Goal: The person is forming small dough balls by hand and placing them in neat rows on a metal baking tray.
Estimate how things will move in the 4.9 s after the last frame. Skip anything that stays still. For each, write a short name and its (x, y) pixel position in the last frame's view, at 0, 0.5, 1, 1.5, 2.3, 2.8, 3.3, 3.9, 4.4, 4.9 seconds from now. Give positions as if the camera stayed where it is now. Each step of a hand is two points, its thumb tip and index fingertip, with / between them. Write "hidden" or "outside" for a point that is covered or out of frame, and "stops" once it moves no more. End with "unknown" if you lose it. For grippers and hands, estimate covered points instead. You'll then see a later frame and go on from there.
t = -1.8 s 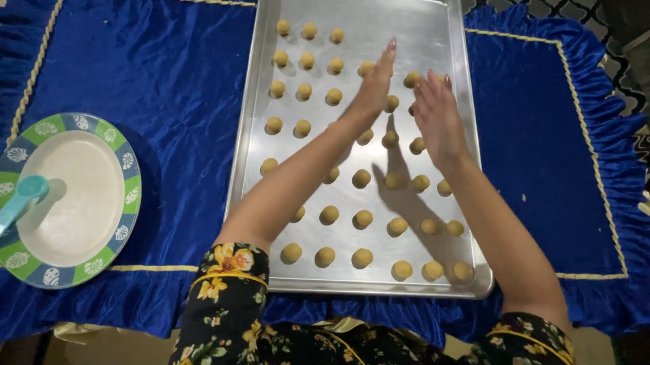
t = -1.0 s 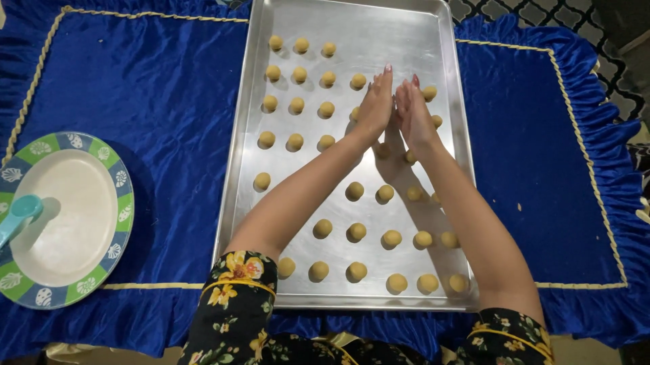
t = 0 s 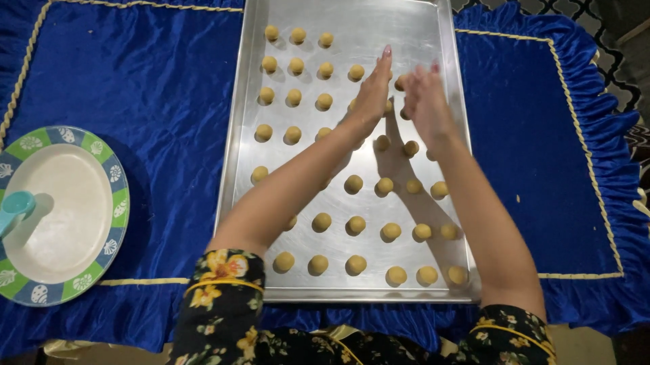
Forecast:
yellow dough ball: (396, 276) (396, 276) (396, 276) (396, 276) (396, 276) (396, 276) (394, 273) (392, 260) stops
left hand: (388, 51)/(388, 53) (393, 114)/(387, 112) (398, 122)/(407, 137) (389, 175)/(387, 167) (313, 150)/(344, 138) (298, 168)/(331, 161) (297, 169)/(334, 165) (365, 253)/(369, 244) (408, 71)/(409, 61) (412, 65)/(409, 70)
right hand: (436, 66)/(412, 78) (414, 122)/(392, 115) (412, 128)/(389, 120) (424, 180)/(405, 164) (413, 228)/(406, 203) (394, 229)/(388, 220) (397, 284)/(391, 263) (401, 268)/(393, 252) (468, 76)/(455, 64) (428, 62)/(408, 66)

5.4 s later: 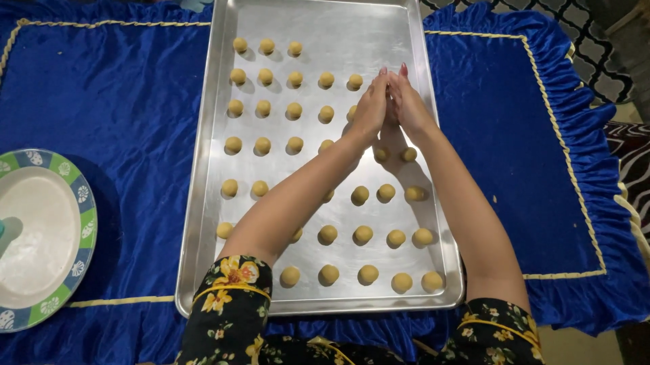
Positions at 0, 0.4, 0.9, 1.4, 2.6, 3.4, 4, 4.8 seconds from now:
yellow dough ball: (374, 89) (374, 89) (374, 89) (377, 82) (354, 103) stops
yellow dough ball: (381, 153) (381, 153) (381, 152) (375, 150) (371, 147) (357, 175) stops
yellow dough ball: (386, 192) (386, 192) (386, 192) (386, 192) (386, 192) (379, 190) (360, 223) (360, 223)
left hand: (383, 68)/(391, 76) (385, 70)/(390, 77) (325, 87)/(341, 83) (301, 150)/(331, 151) (296, 143)/(328, 150) (292, 139)/(328, 146) (306, 150)/(329, 149) (362, 237)/(367, 232)
right hand: (403, 67)/(376, 70) (403, 69)/(378, 70) (391, 158)/(389, 138) (377, 85)/(381, 73) (380, 152)/(383, 139) (386, 196)/(386, 178) (397, 205)/(394, 183) (400, 251)/(395, 226)

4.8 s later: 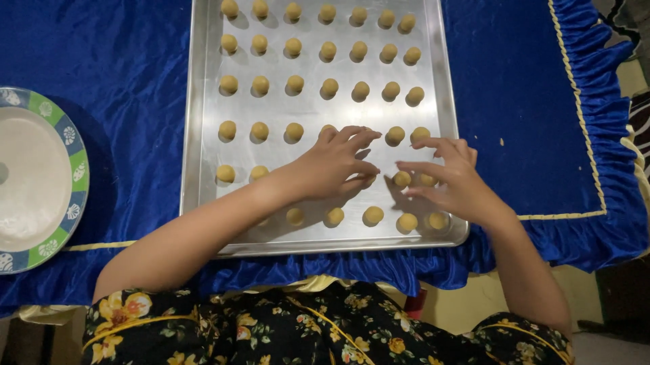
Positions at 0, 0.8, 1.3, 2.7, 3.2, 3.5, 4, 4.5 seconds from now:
metal baking tray: (322, 81) (322, 81) (319, 80) (288, 91) stops
yellow dough ball: (402, 179) (378, 190) stops
yellow dough ball: (406, 23) (406, 23) (406, 23) (376, 29) (382, 25) stops
yellow dough ball: (411, 56) (411, 56) (411, 56) (411, 56) (411, 56) (411, 56) (411, 56) (389, 50)
left hand: (368, 181)/(373, 176) (339, 191)/(344, 173) (210, 81)/(180, 87) (340, 169)/(334, 154) (336, 163)/(329, 154) stops
right hand: (406, 197)/(401, 171) (422, 216)/(416, 197) (451, 112)/(461, 136) (372, 32)/(374, 23) (381, 30)/(381, 23) (383, 30)/(383, 23) (388, 52)/(384, 40) (388, 62)/(388, 57)

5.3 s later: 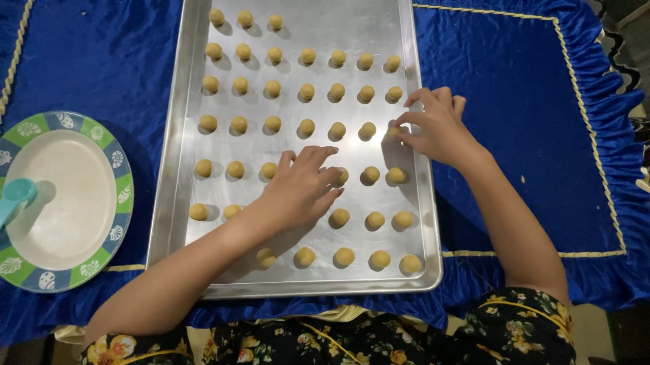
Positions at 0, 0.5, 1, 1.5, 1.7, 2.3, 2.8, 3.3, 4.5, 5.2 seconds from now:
left hand: (336, 193)/(338, 178) (339, 194)/(339, 181) (338, 194)/(338, 184) (336, 194)/(338, 184) (337, 195)/(338, 185) (347, 213)/(352, 198) (373, 274)/(384, 261) (365, 232)/(379, 213) (357, 227)/(364, 210) (200, 130)/(181, 128)
right hand: (398, 140)/(400, 129) (404, 159)/(403, 144) (404, 181)/(406, 169) (405, 204)/(407, 189) (402, 228)/(402, 215) (416, 264)/(410, 241) (415, 265)/(414, 253) (438, 176)/(435, 162) (398, 129)/(398, 125) (437, 109)/(434, 96)

